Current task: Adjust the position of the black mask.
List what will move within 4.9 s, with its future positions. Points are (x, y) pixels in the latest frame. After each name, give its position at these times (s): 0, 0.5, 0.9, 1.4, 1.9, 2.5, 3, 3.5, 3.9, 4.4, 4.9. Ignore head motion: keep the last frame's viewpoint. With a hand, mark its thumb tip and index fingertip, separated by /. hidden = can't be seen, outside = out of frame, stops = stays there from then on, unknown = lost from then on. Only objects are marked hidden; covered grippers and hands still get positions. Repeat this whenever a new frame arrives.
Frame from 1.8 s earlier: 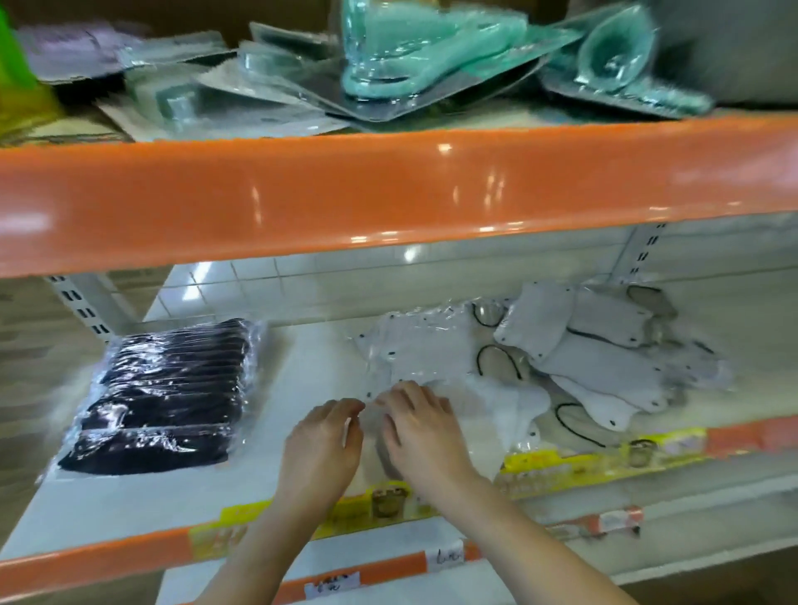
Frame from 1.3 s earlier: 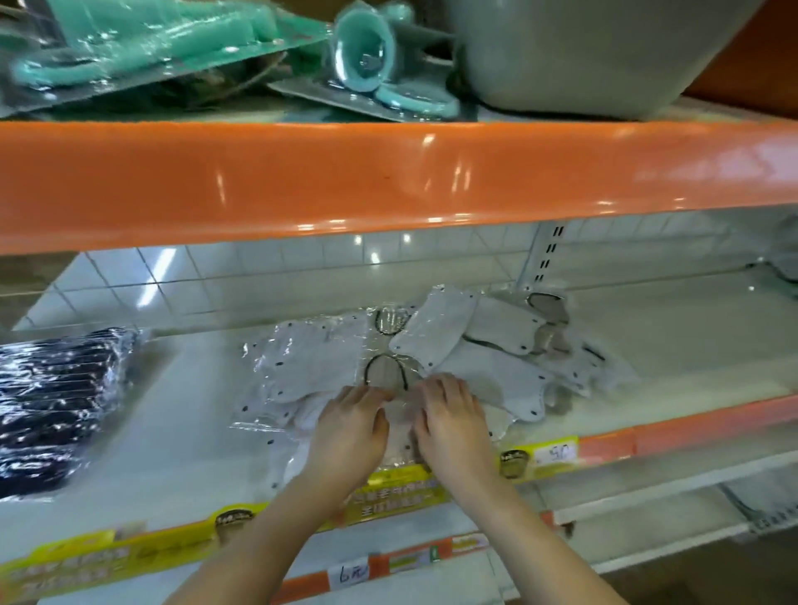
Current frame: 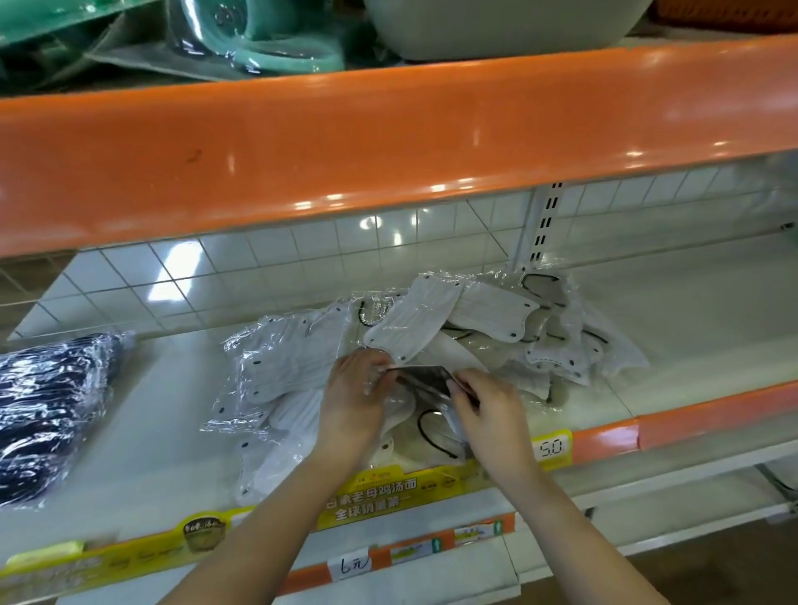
black mask in clear wrapper: (426, 380) (368, 369) (276, 388) (140, 402) (0, 438) outside (13, 485) outside stops
white mask with black ear loops: (451, 358) (451, 358) (451, 358) (451, 358) (451, 358) (451, 358) (451, 358) (451, 358) (451, 358) (451, 358) (429, 381)
left hand: (392, 371)/(397, 364) (279, 366)/(288, 364) (168, 398)/(178, 397) outside/(14, 393) outside outside outside (41, 460)/(61, 469) (194, 439)/(197, 443) (329, 403)/(334, 415) (369, 418)/(373, 420)
right hand: (453, 380)/(451, 389) (444, 355)/(439, 352) (365, 368)/(357, 358) (188, 430)/(177, 412) (14, 447)/(7, 429) outside outside/(7, 476) (79, 462)/(85, 453) (245, 412)/(246, 407) (405, 400)/(415, 379) (430, 435)/(434, 410)

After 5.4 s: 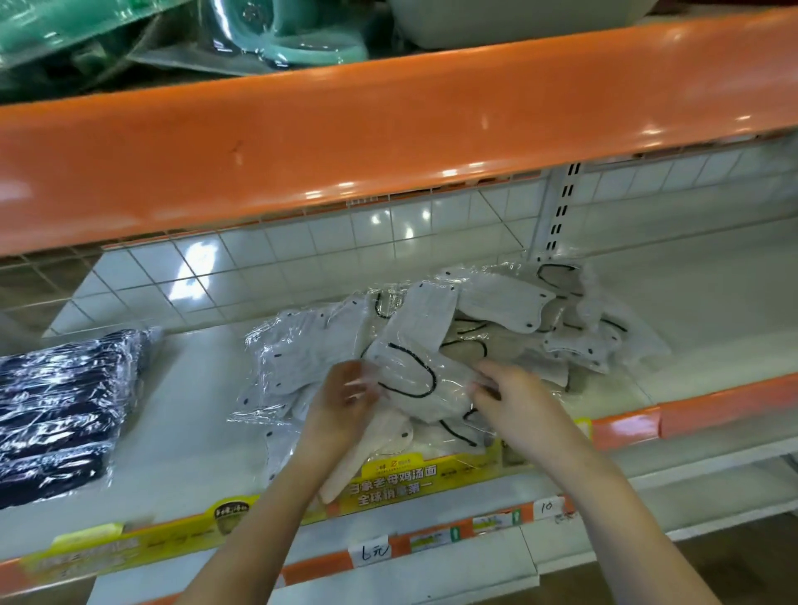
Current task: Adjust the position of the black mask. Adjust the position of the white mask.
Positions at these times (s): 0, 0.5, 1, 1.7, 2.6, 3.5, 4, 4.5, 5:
white mask with black ear loops: (421, 379) (371, 367) (342, 352) (334, 336) stops
white mask in clear wrapper: (419, 321) (419, 321) (419, 321) (406, 367) (404, 343) (423, 333) (402, 329) stops
white mask in clear wrapper: (501, 301) (501, 301) (501, 301) (501, 301) (473, 312) (472, 324) (443, 298) stops
bunch of wrapped white masks: (567, 347) (567, 347) (567, 347) (567, 347) (567, 347) (567, 347) (546, 330) (511, 294) (515, 287)
left hand: (379, 386)/(368, 367) (298, 376)/(298, 368) (285, 385)/(273, 351) (358, 370)/(359, 337) (441, 368)/(433, 345) (450, 353)/(450, 322) (531, 351)/(509, 311) (471, 312)/(471, 332) (528, 342)/(508, 307)
right hand: (471, 384)/(474, 402) (463, 358)/(453, 349) (400, 373)/(409, 346) (459, 318)/(446, 328) (501, 339)/(516, 309) (504, 313)/(506, 331) (551, 318)/(579, 299) (537, 324)/(542, 300) (539, 280)/(524, 280)

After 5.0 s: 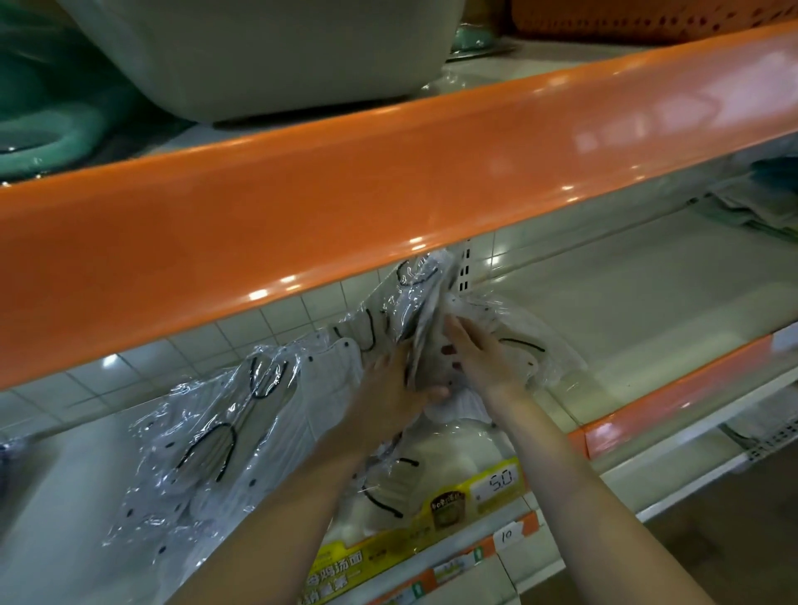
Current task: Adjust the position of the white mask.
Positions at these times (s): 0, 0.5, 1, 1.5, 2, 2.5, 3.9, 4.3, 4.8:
black mask in clear wrapper: hidden (422, 318) (449, 332) (433, 314) (292, 324) (237, 464) (155, 519) stops
black mask in clear wrapper: hidden (427, 315) (455, 328) (439, 309) (304, 316) (234, 443) (185, 481) stops
black mask in clear wrapper: hidden (432, 312) (460, 325) (444, 305) (314, 314) (268, 435) (249, 439) stops
bunch of wrapped white masks: (430, 322) (460, 343) (467, 329) (460, 318) (450, 328) (431, 385) (431, 385) (428, 374) (437, 378)
left hand: (447, 383)/(426, 344) (393, 344)/(391, 373) (425, 353)/(419, 381) (423, 352)/(420, 335) (270, 325)/(316, 319) (174, 482)/(189, 472) (374, 467)/(391, 449) (394, 489)/(404, 466) (200, 474)/(197, 451)
right hand: (447, 317)/(434, 317) (463, 366)/(456, 356) (442, 350)/(435, 343) (460, 320)/(453, 343) (337, 351)/(315, 329) (243, 487)/(245, 443) (401, 456)/(423, 435) (435, 403)/(422, 365) (344, 431)/(331, 415)

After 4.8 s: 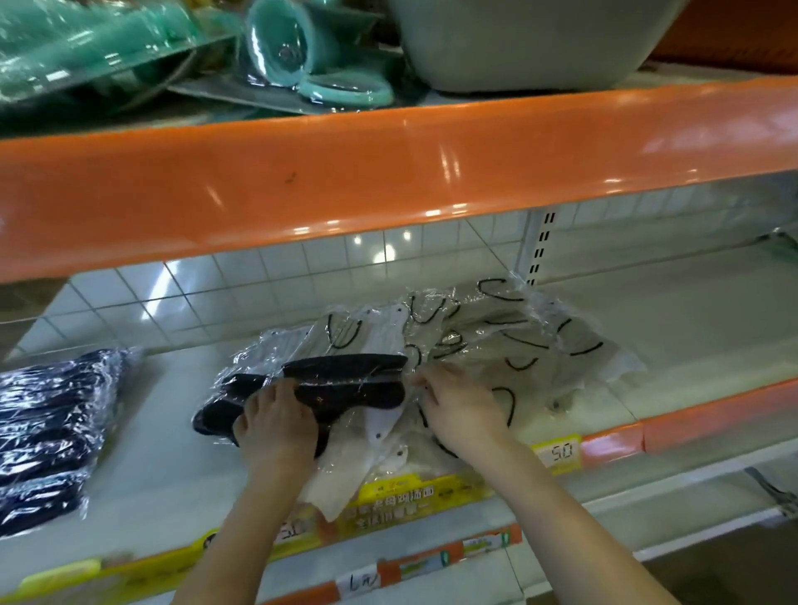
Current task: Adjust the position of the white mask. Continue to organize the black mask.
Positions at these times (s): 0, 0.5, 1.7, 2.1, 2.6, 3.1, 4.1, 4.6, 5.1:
black mask in clear wrapper: (256, 427) (273, 440) (138, 466) (42, 458) outside outside stops
black mask in clear wrapper: (277, 392) (277, 392) (277, 392) (277, 392) (277, 392) (277, 392) (277, 392) (258, 413) (144, 394)
left hand: (294, 401)/(290, 383) (250, 460)/(264, 419) (68, 443)/(79, 433) (19, 524)/(39, 491) outside outside (175, 473)/(194, 466) (225, 468)/(232, 441) (142, 425)/(167, 428)
right hand: (426, 383)/(413, 370) (305, 432)/(310, 396) (175, 410)/(169, 407) (84, 454)/(85, 443) (34, 489)/(27, 463) outside/(33, 476) (225, 489)/(229, 449) (260, 465)/(266, 455) (139, 446)/(143, 437)

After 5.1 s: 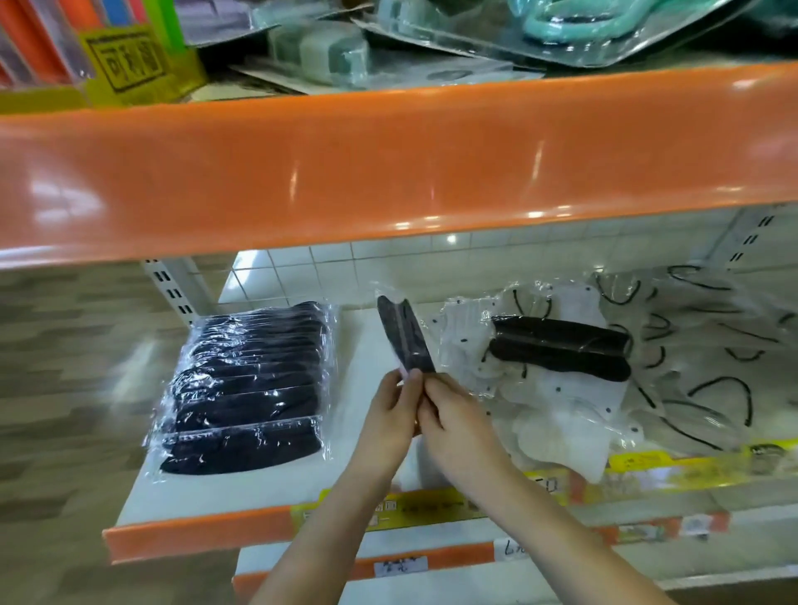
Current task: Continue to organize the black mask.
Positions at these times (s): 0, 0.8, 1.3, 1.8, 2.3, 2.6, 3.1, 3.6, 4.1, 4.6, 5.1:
black mask in clear wrapper: (408, 343) (322, 415) (232, 431) (224, 451) (229, 443) (230, 451) stops
black mask in clear wrapper: (560, 347) (560, 347) (560, 347) (560, 347) (560, 347) (560, 347) (560, 347) (540, 361) (479, 370) (363, 378) (256, 395)
left hand: (415, 371)/(427, 377) (330, 395)/(332, 371) (208, 448)/(237, 432) (229, 476)/(237, 467) (229, 467)/(242, 436) (277, 441)/(287, 433) (453, 387)/(460, 369) (487, 390)/(494, 373) (406, 349)/(431, 364) (336, 379)/(335, 362) (191, 391)/(173, 388)
right hand: (415, 390)/(405, 383) (370, 416)/(356, 395) (283, 446)/(261, 436) (283, 488)/(259, 472) (280, 480)/(272, 452) (318, 439)/(312, 429) (503, 394)/(509, 365) (533, 381)/(528, 358) (516, 371)/(494, 366) (412, 387)/(394, 376) (348, 410)/(318, 390)

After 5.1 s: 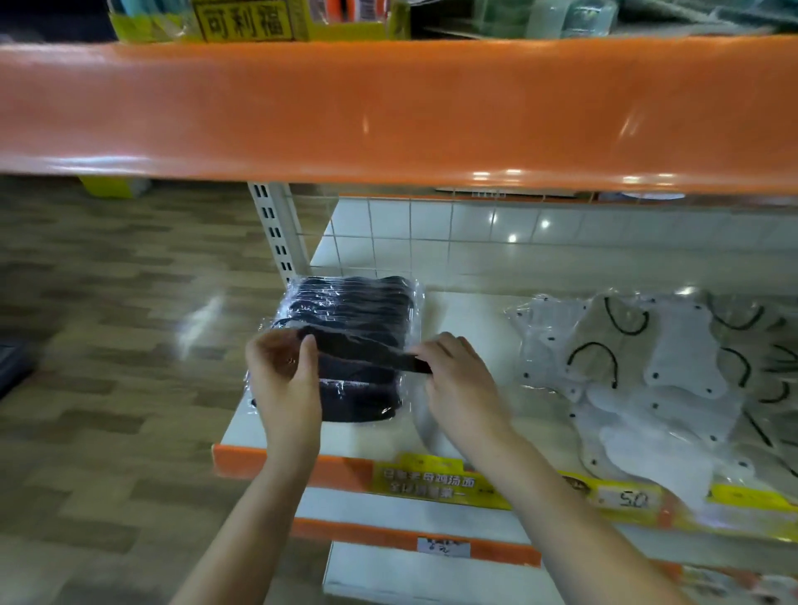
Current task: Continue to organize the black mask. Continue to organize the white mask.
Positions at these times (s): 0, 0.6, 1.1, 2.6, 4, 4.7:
black mask in clear wrapper: (362, 352) (319, 402) (318, 401) hidden hidden hidden
bunch of wrapped white masks: (776, 387) (776, 387) (776, 387) (776, 387) outside outside
left hand: (308, 337)/(296, 331) (317, 405)/(317, 406) (315, 397)/(316, 396) (797, 449)/(791, 440) outside outside
right hand: (437, 384)/(411, 359) (363, 434)/(349, 420) (346, 420)/(345, 411) outside outside outside

